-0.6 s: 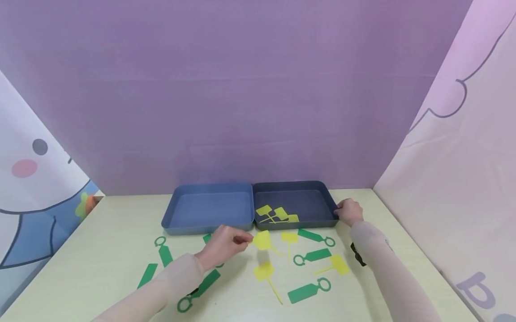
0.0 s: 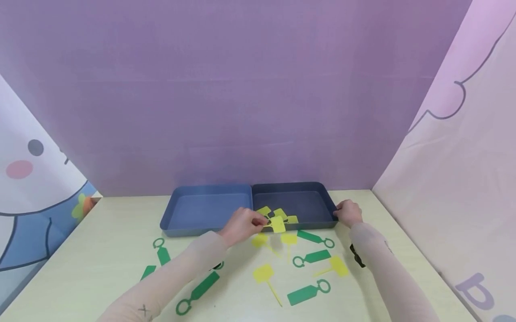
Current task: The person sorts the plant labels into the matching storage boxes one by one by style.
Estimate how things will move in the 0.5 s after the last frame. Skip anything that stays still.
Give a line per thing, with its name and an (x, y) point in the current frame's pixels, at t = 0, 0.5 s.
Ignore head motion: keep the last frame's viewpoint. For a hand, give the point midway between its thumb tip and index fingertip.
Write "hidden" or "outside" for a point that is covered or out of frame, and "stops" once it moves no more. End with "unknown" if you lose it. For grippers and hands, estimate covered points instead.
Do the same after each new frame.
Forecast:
yellow T-shaped plant label: (277, 224) (290, 209)
left hand: (265, 226) (278, 209)

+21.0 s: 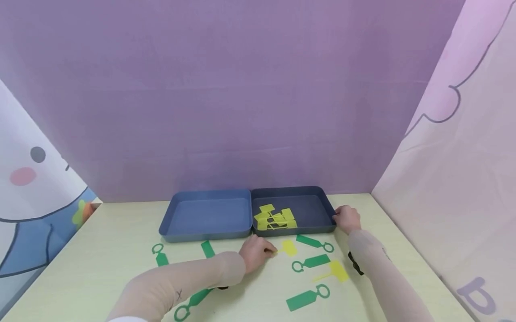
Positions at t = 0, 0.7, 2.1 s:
yellow T-shaped plant label: (289, 248) (290, 254) (287, 236)
left hand: (275, 254) (273, 251) (270, 235)

